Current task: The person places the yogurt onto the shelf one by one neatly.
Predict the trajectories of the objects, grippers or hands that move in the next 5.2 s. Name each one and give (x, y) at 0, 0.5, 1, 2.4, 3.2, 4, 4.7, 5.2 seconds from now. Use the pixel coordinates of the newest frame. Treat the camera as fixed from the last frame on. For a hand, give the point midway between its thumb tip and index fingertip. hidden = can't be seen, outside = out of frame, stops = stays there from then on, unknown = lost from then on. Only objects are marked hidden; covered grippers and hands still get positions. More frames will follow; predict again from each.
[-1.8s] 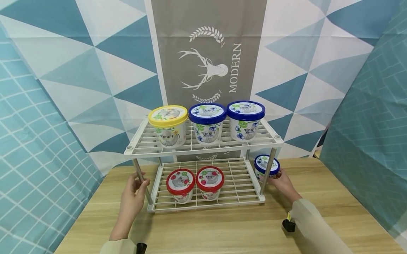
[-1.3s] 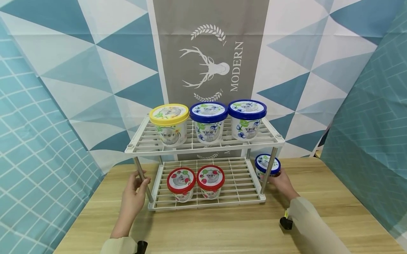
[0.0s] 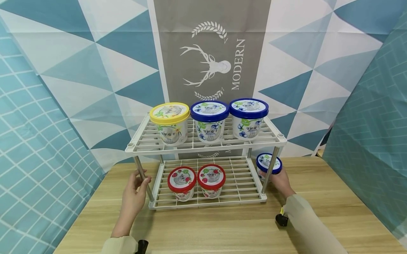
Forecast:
white yogurt tub with blue lid: (268, 167) (268, 168) (270, 170) (283, 178) (285, 178) (289, 185) (285, 191) (280, 193)
right hand: (265, 167) (265, 167) (267, 168) (282, 178) (286, 179) (288, 186) (284, 194) (279, 196)

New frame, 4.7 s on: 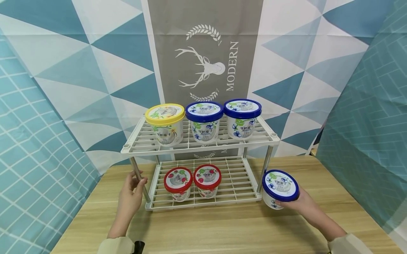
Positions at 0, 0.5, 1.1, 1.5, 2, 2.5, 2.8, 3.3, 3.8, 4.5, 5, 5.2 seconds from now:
white yogurt tub with blue lid: (279, 189) (274, 191) (265, 192) (261, 191) (256, 189) (250, 188) (246, 187) (244, 185) (243, 182) (240, 181) stops
right hand: (278, 192) (273, 195) (263, 195) (260, 194) (254, 193) (248, 191) (245, 190) (242, 188) (241, 186) (240, 184) stops

